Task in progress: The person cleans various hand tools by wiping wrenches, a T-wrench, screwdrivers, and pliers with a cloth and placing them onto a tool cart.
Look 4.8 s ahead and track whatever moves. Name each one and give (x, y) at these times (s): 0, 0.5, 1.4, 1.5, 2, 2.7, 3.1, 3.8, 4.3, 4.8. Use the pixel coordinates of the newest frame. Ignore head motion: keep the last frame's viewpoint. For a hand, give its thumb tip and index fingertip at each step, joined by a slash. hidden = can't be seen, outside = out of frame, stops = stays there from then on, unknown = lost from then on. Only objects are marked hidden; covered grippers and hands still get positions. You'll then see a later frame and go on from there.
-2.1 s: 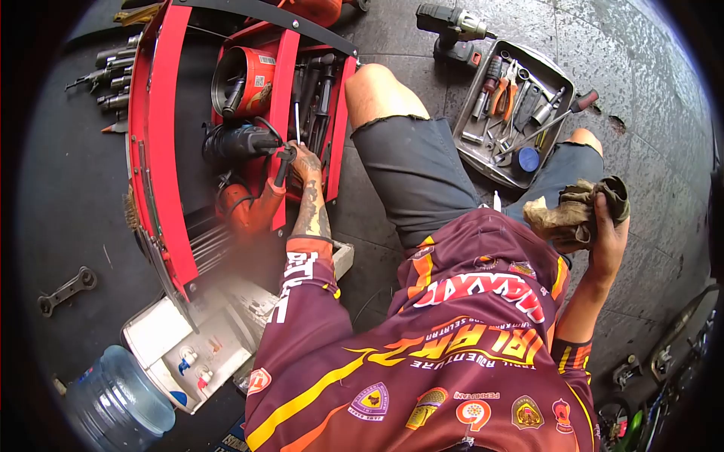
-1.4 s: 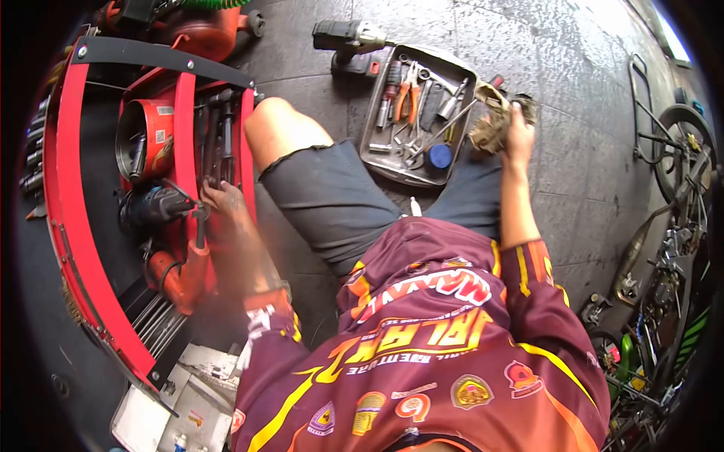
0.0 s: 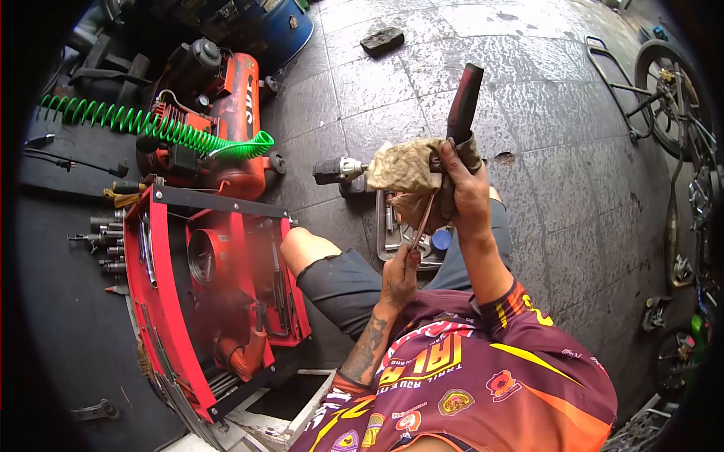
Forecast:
dirty olive-brown cloth: (416, 167) (403, 241) (374, 298) (385, 298) (366, 283) (350, 301) (392, 286) (417, 180) (363, 223) (360, 273)
long screwdriver with red and black handle: (443, 169) (407, 164) (288, 298) (258, 296) (248, 217) (229, 232) (223, 235) (406, 244) (391, 206) (373, 183)
left hand: (417, 252)/(417, 256) (402, 260)/(418, 260) (155, 274)/(191, 284) (130, 274)/(158, 281) (262, 236)/(295, 240) (214, 230)/(238, 234) (215, 229)/(234, 239) (391, 292)/(394, 311) (376, 276)/(384, 292) (369, 282)/(378, 262)
right hand: (446, 145)/(434, 146) (411, 213)/(408, 219) (374, 306)/(365, 288) (385, 304)/(376, 287) (360, 285)/(363, 276) (349, 282)/(347, 273) (405, 273)/(399, 257) (438, 145)/(430, 162) (388, 185)/(383, 155) (377, 210)/(365, 209)

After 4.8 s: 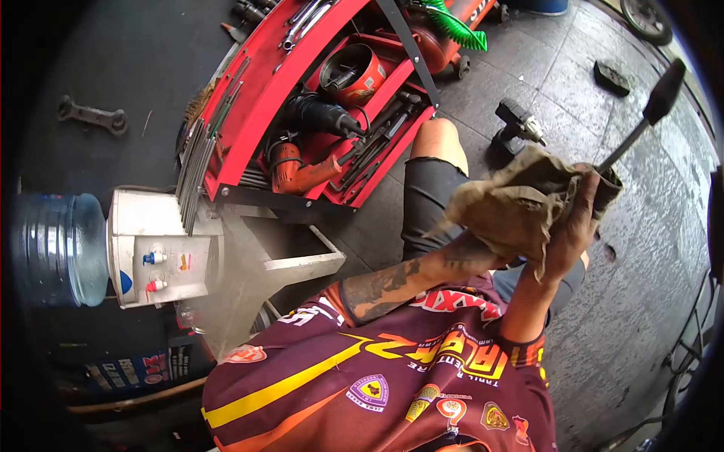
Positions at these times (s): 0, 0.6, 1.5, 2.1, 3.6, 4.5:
dirty olive-brown cloth: (526, 207) (448, 250) (563, 277) (574, 268) (609, 247) (602, 316)
long screwdriver with red and black handle: (605, 164) (396, 143) (400, 121) hidden hidden hidden
orange-handled pliers: (533, 193) (533, 193) (533, 193) (533, 193) (516, 195) hidden
left hand: (509, 220)/(527, 214) (330, 86)/(378, 97) (403, 125)/(397, 124) (375, 142)/(372, 136) (540, 224)/(552, 216) (516, 274)/(518, 268)
right hand: (592, 182)/(582, 171) (470, 264)/(476, 246) (586, 274)/(583, 272) (596, 265)/(593, 262) (623, 257)/(623, 242) (614, 286)/(616, 286)

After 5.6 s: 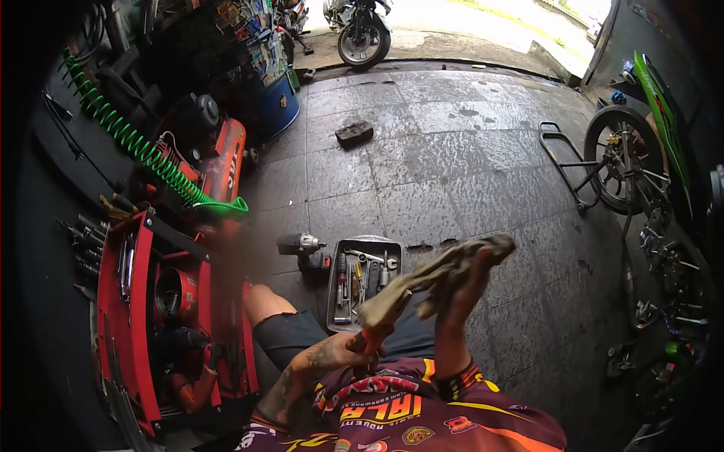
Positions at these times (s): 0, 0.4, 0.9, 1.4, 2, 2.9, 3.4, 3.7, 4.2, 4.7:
dirty olive-brown cloth: (436, 280) (358, 317) (465, 234) (361, 301) (372, 288) (349, 289) (350, 308) (371, 282) (317, 300) (322, 271)
orange-handled pliers: (369, 337) (370, 338) (347, 304) (349, 287) (363, 270) (375, 261) (333, 284) (357, 278) (296, 282) (335, 255)
left hand: (373, 355)/(383, 348) (369, 352)/(376, 345) (361, 334)/(370, 330) (325, 288)/(337, 303) (339, 280)/(350, 300) (330, 297)/(331, 301) (332, 292)/(340, 295) (356, 299)/(356, 304) (275, 303)/(291, 313) (315, 298)/(310, 284)
right hand: (484, 257)/(468, 249) (369, 298)/(372, 275) (486, 254)/(473, 241) (351, 319)/(351, 306) (357, 284)/(361, 276) (353, 284)/(350, 274) (344, 324)/(338, 311) (356, 289)/(358, 277) (304, 305)/(300, 303) (332, 288)/(324, 284)

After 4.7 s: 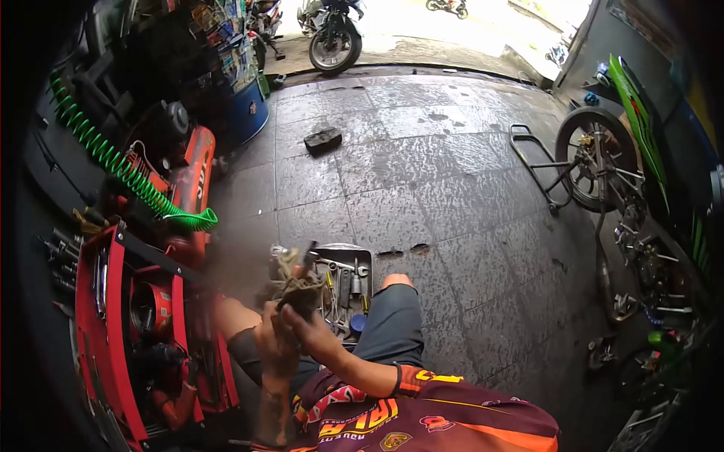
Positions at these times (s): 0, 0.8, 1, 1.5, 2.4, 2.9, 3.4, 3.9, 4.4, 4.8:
dirty olive-brown cloth: (292, 285) (312, 326) (293, 333) (347, 312) (360, 253) (354, 285) (372, 280) (345, 296) (342, 306) (322, 334)
orange-handled pliers: (303, 268) (290, 307) (270, 299) (200, 295) (276, 358) (72, 331) (97, 351) (105, 358) stops
small yellow and black screwdriver: (330, 286) (330, 286) (330, 286) (330, 286) (330, 286) (330, 286) (330, 286) (330, 286) (330, 286) (286, 310)
left hand: (286, 313)/(280, 299) (289, 322)/(292, 315) (262, 309)/(277, 301) (191, 310)/(211, 300) (261, 370)/(283, 366) (84, 329)/(70, 323) (101, 347)/(94, 342) (166, 407)/(157, 387) (222, 362)/(226, 352) (272, 280)/(281, 271)
right hand: (302, 301)/(294, 297) (303, 344)/(299, 336) (291, 348)/(289, 339) (343, 323)/(338, 316) (378, 234)/(385, 213) (346, 269)/(339, 276) (366, 265)/(372, 273) (336, 315)/(340, 308) (331, 304)/(331, 300) (320, 336)/(311, 324)

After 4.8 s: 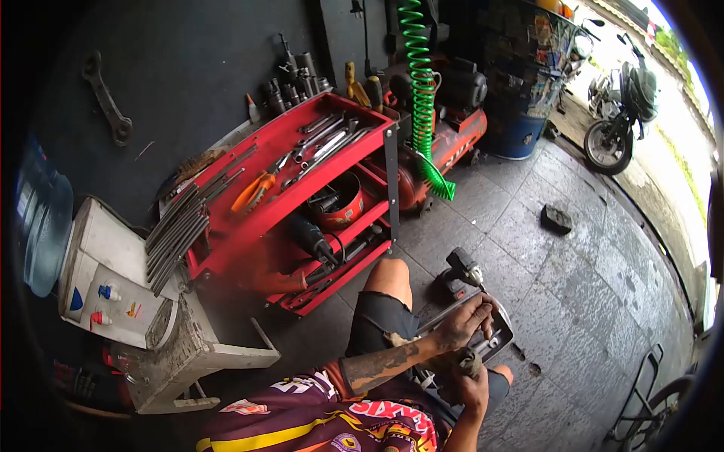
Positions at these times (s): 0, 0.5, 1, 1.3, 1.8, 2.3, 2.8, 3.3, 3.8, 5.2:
dirty olive-brown cloth: (458, 367) (454, 354) (440, 366) (437, 370) (479, 343) (519, 373) (510, 369) (484, 362) (478, 365) (478, 358)
small yellow and black screwdriver: (434, 313) (369, 284) (421, 327) (417, 303) (414, 324) (412, 342) (386, 212) (328, 51) (337, 57) hidden
left hand: (489, 308)/(499, 309) (402, 274)/(415, 270) (462, 329)/(468, 341) (440, 284)/(446, 298) (476, 345)/(473, 367) (460, 377)/(456, 380) (405, 253)/(414, 257) (329, 54)/(337, 56) (338, 56)/(347, 61) (365, 63)/(371, 53)
right hand: (456, 368)/(459, 354) (454, 364)/(455, 354) (441, 356)/(438, 348) (437, 370)/(438, 368) (482, 349)/(485, 337) (531, 374)/(532, 355) (537, 362)/(531, 353) (507, 356)/(499, 354) (503, 353)/(503, 352) (498, 351)/(491, 358)

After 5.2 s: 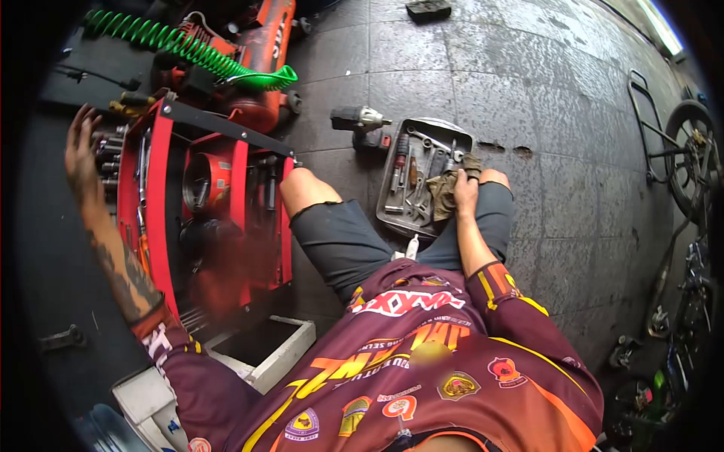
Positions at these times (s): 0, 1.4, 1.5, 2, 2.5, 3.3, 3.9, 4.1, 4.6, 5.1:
dirty olive-brown cloth: (450, 186) (465, 203) (478, 195) (517, 207) (416, 204) (428, 188) (442, 209) (449, 200) (425, 229) (414, 187)
small amber-handled screwdriver: (413, 176) (419, 194) (439, 208) (446, 247) hidden hidden (426, 225) (420, 214) (416, 199) (411, 182)
left hand: (86, 120)/(87, 105) (417, 191)/(425, 198) (436, 213)/(437, 215) (427, 242)/(444, 255) (440, 230)/(446, 240) (416, 226)/(415, 196) (410, 243)/(400, 234) (415, 237)/(414, 237) (441, 260)/(442, 281) (397, 224)/(417, 255)
right hand: (462, 167)/(465, 177) (476, 194)/(468, 187) (483, 195)/(474, 185) (540, 207)/(533, 188) (455, 208)/(442, 192) (434, 207)/(428, 183) (444, 187)/(435, 187) (476, 180)/(474, 169) (435, 208)/(436, 188) (429, 214)/(412, 213)

